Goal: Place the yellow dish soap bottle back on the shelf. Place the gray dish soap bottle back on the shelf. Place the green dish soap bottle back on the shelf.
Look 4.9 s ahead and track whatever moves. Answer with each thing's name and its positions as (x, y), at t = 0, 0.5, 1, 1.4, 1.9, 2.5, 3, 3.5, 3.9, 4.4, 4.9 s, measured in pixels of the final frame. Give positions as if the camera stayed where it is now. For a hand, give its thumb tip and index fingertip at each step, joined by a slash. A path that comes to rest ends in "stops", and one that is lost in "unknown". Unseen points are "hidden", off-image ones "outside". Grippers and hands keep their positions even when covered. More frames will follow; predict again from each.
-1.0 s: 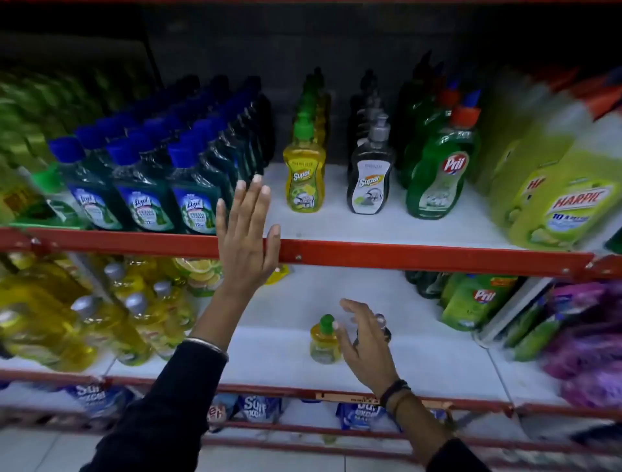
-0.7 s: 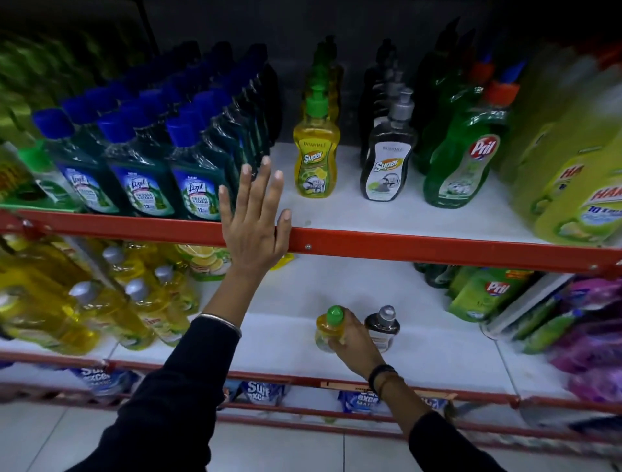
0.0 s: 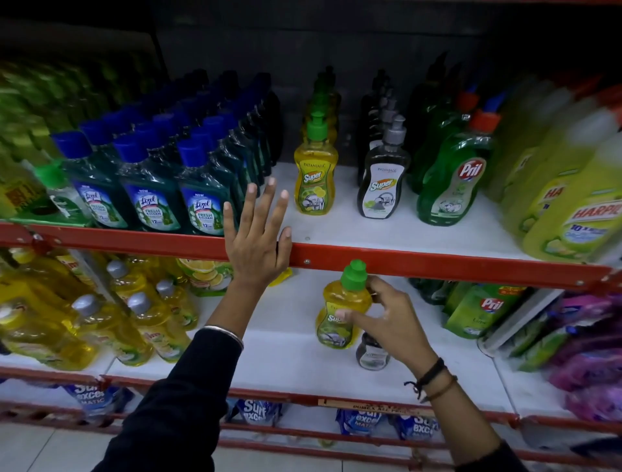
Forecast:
yellow dish soap bottle with green cap: (343, 308) (341, 177) (309, 195) (315, 191) stops
gray dish soap bottle: (372, 352) (372, 352) (372, 352) (372, 352) (379, 347) (412, 297) (413, 190) (387, 198) stops
left hand: (285, 219)/(278, 184) (284, 220)/(278, 184) (286, 221)/(277, 184) (287, 221)/(278, 185) (284, 221)/(277, 186) (283, 220)/(277, 184) (282, 221)/(276, 184) (285, 222)/(276, 185) (359, 212)/(347, 167) (370, 210)/(358, 168) (367, 213)/(358, 170)
right hand: (336, 311)/(344, 284) (332, 171)/(348, 145) (298, 191)/(313, 164) (377, 251)/(384, 234) (376, 356)/(383, 326) (407, 299)/(412, 270) (408, 184)/(423, 160) (383, 192)/(395, 164) (616, 170)/(621, 163) outside outside

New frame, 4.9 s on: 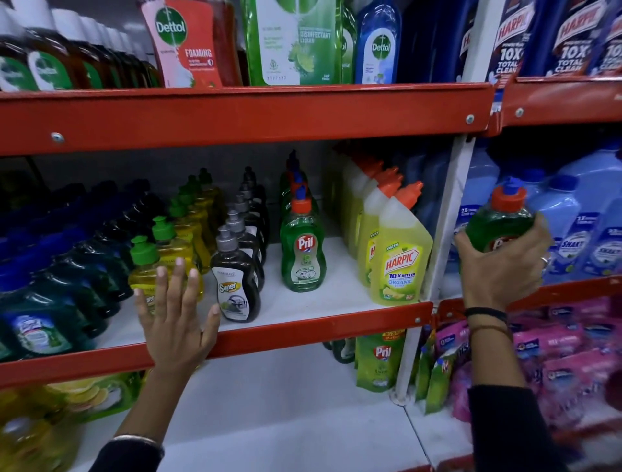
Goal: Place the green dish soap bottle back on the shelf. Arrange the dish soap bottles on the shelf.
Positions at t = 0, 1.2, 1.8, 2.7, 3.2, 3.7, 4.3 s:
yellow dish soap bottle with green cap: (149, 277) (149, 277) (149, 277) (149, 277) (149, 277) (149, 277) (143, 297)
gray dish soap bottle: (234, 279) (234, 279) (234, 279) (229, 280) (231, 284) (225, 286) (210, 289)
green Pril dish soap bottle: (499, 234) (308, 265) stops
left hand: (212, 298)/(188, 264) (216, 301)/(201, 270) (271, 274)/(279, 245) (171, 272)/(207, 243) (160, 284)/(209, 251) (164, 286)/(205, 254) (53, 301)/(117, 263)
right hand: (461, 228)/(536, 215) (298, 248)/(329, 240) (361, 260)/(329, 258) (254, 276)/(249, 257) (269, 267)/(254, 260) (261, 274)/(252, 263) (154, 299)/(179, 272)

